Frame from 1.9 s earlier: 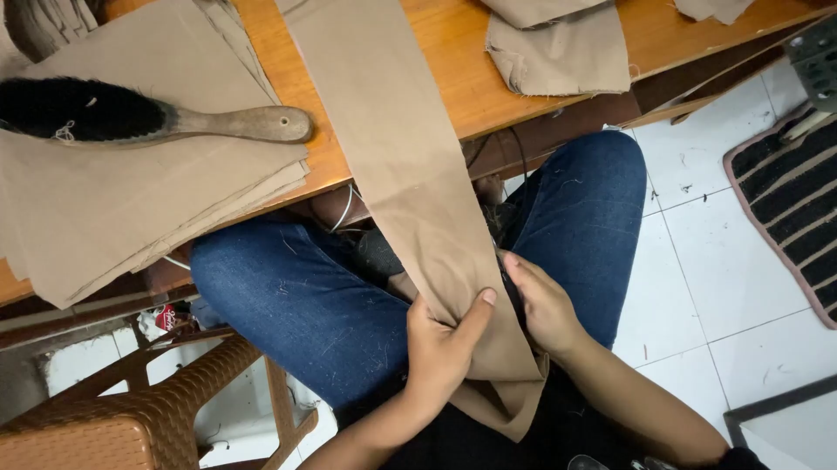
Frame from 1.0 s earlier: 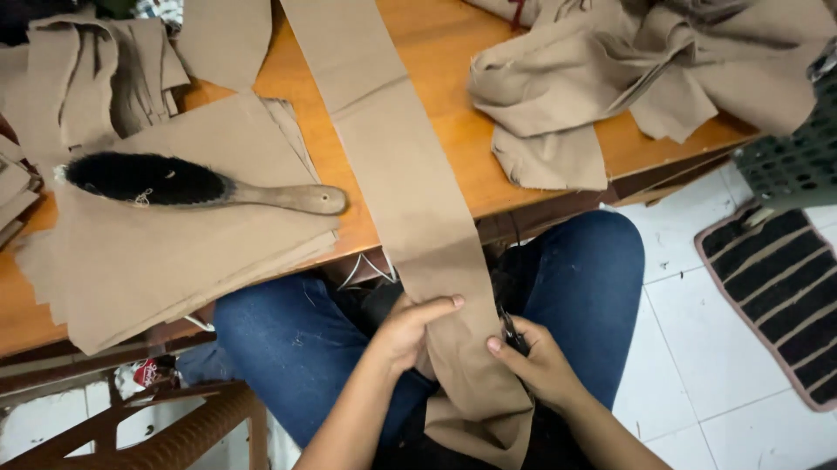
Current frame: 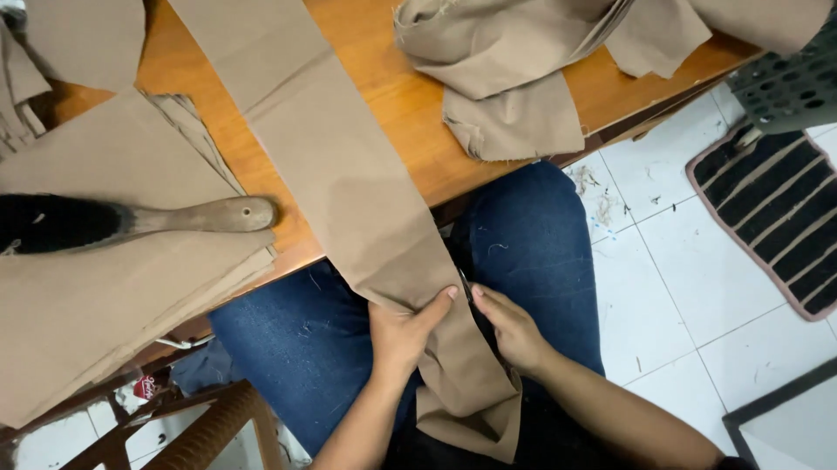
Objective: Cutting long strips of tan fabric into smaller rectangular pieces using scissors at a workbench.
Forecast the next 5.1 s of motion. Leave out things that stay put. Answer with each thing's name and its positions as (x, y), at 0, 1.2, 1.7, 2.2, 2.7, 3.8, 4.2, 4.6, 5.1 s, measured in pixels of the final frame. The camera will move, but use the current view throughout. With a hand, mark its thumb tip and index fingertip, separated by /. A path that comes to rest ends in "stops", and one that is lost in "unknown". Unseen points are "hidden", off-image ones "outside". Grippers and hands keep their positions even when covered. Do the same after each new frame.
left hand: (454, 288)/(417, 260) (457, 302)/(428, 277) (459, 303)/(430, 277) (465, 303)/(432, 276) (469, 306)/(436, 276) (470, 305)/(440, 282) stops
right hand: (488, 293)/(463, 291) (472, 285)/(439, 312) (471, 286)/(433, 314) (482, 287)/(456, 310) (472, 283)/(438, 312) (476, 287)/(441, 316) (475, 281)/(443, 318) (486, 281)/(458, 316) (476, 276)/(443, 313)

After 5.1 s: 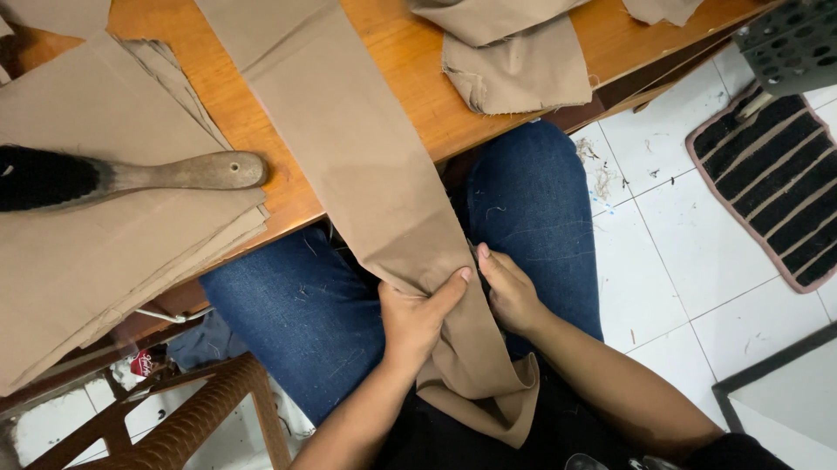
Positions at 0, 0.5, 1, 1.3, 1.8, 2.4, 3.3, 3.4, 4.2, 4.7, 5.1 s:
long tan fabric strip: (381, 189) (380, 191) (381, 191) (381, 190) (385, 191) (390, 190) (396, 187) stops
small black thread snips: (476, 257) (473, 257) (475, 253) (476, 252) (478, 253) (487, 252) (492, 253) (493, 253) (501, 252) (517, 242) (542, 220)
left hand: (474, 274)/(442, 249) (474, 275)/(440, 248) (474, 275)/(442, 248) (477, 274)/(444, 247) (482, 281)/(449, 255) (491, 287)/(457, 258) (499, 289)/(467, 261) (500, 289)/(467, 260) (518, 294)/(482, 268) (506, 300)/(483, 270) (480, 298)/(473, 284)
right hand: (478, 238)/(444, 276) (472, 236)/(442, 278) (478, 232)/(455, 282) (481, 231)/(458, 284) (484, 244)/(466, 274) (488, 232)/(478, 289) (495, 242)/(477, 288) (496, 242)/(477, 287) (501, 236)/(489, 275) (486, 248)/(487, 251) (515, 228)/(499, 227)

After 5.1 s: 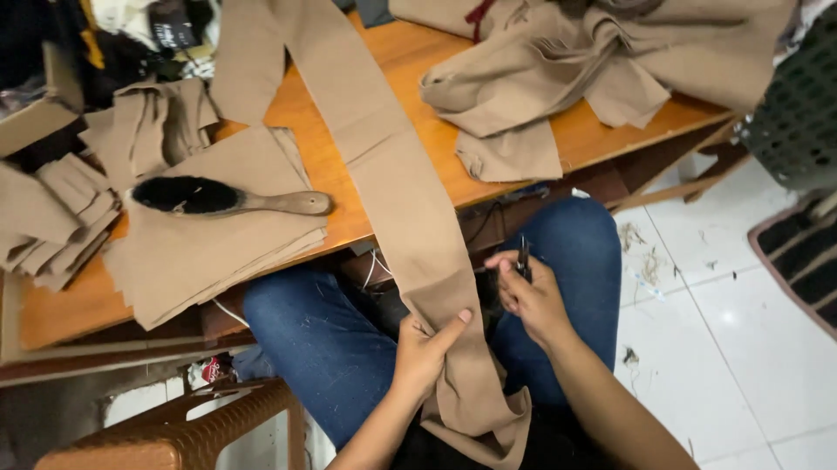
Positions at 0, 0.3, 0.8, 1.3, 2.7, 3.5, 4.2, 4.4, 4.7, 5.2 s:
small black thread snips: (523, 261) (505, 287) (509, 303) (506, 303) (496, 302) stops
left hand: (464, 312)/(463, 304) (444, 298)/(455, 282) (446, 273)/(455, 266) (468, 285)/(462, 277) (481, 302)/(464, 281) (479, 297)/(460, 277) (484, 303)/(466, 284) (480, 302)/(462, 282) (472, 281)/(449, 262) (479, 288)/(452, 265)
right hand: (500, 264)/(491, 264) (488, 294)/(479, 293) (479, 316)/(494, 316) (507, 298)/(490, 313) (503, 304)/(476, 325) (501, 303)/(473, 324) (502, 303)/(477, 327) (503, 301)/(481, 329) stops

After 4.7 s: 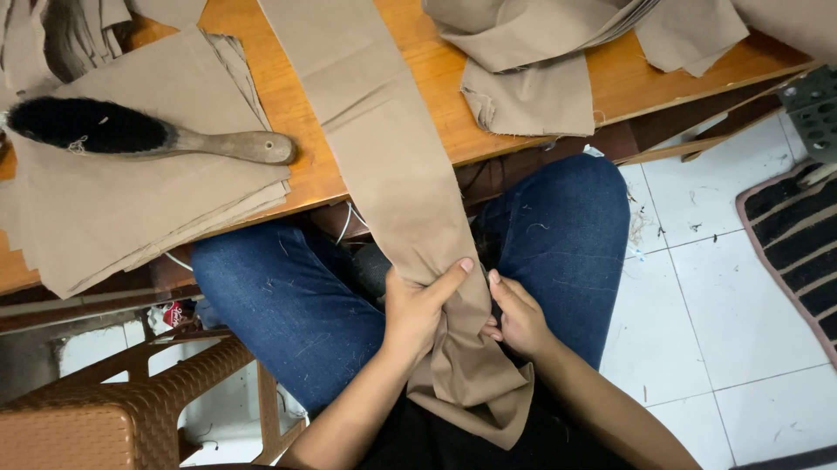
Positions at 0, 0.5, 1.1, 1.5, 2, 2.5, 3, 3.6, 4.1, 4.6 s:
long tan fabric strip: (403, 187) (404, 187) (405, 188) (406, 187) (409, 194) (410, 195) (411, 195) (410, 198) (421, 199) (390, 192)
small black thread snips: (489, 278) (489, 275) (489, 272) (488, 270) (492, 268) (491, 265) (496, 263) (524, 253) (543, 239) (511, 280)
left hand: (470, 261)/(442, 233) (477, 268)/(445, 236) (481, 271)/(452, 241) (482, 271)/(454, 241) (488, 277)/(461, 248) (488, 279)/(461, 250) (488, 279)/(461, 250) (482, 286)/(450, 249) (472, 273)/(449, 248) (451, 325)/(450, 303)
right hand: (495, 276)/(473, 308) (496, 273)/(477, 309) (499, 270)/(477, 314) (499, 272)/(475, 310) (502, 268)/(483, 305) (502, 264)/(480, 310) (505, 253)/(481, 281) (497, 255)/(491, 255) (521, 232)/(510, 233) (476, 278)/(477, 283)

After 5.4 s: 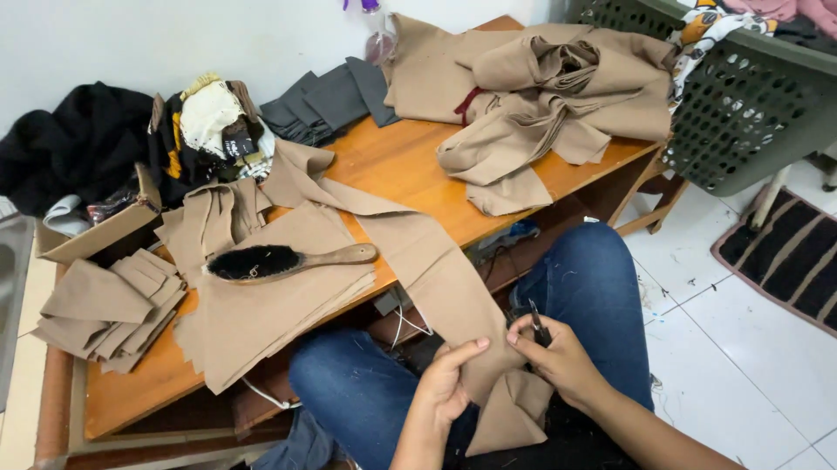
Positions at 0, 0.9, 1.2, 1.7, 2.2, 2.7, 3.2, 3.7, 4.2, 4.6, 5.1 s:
long tan fabric strip: (438, 274) (442, 294) (445, 292) (443, 293) (441, 293) stops
small black thread snips: (539, 328) (552, 375) (543, 376) (538, 347) (546, 367) (539, 361) (540, 368) (536, 365) stops
left hand: (487, 342)/(496, 332) (522, 344)/(510, 328) (523, 342)/(513, 329) (521, 343)/(497, 325) (519, 340)/(507, 328) (514, 339)/(498, 327) (514, 341)/(511, 329) stops
right hand: (509, 334)/(512, 338) (549, 351)/(536, 380) (541, 357)/(520, 373) (544, 341)/(561, 373) (536, 345)/(546, 378) (534, 341)/(545, 376) (531, 346)/(545, 382) (528, 341)/(535, 378) stops

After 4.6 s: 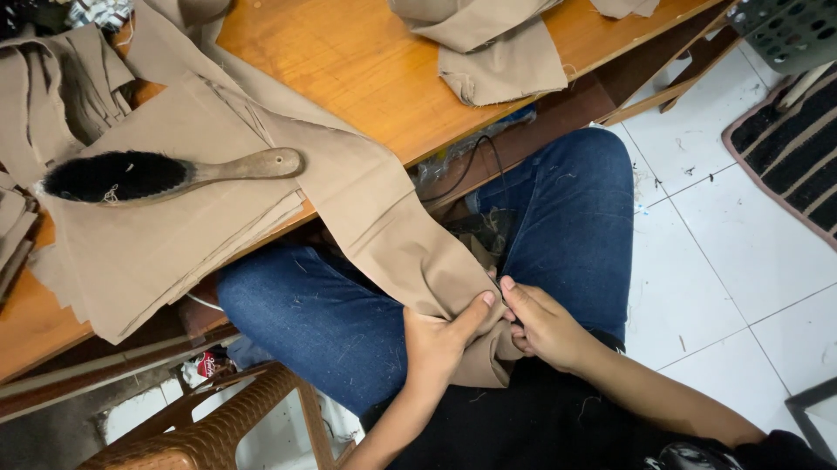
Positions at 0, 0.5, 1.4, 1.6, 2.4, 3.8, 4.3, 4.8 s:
right hand: (503, 278)/(512, 318) (504, 277)/(507, 317) (503, 276)/(505, 317) (502, 274)/(505, 314) (500, 273)/(486, 307) (498, 271)/(501, 304) (501, 273)/(507, 312) (500, 273)/(513, 315)

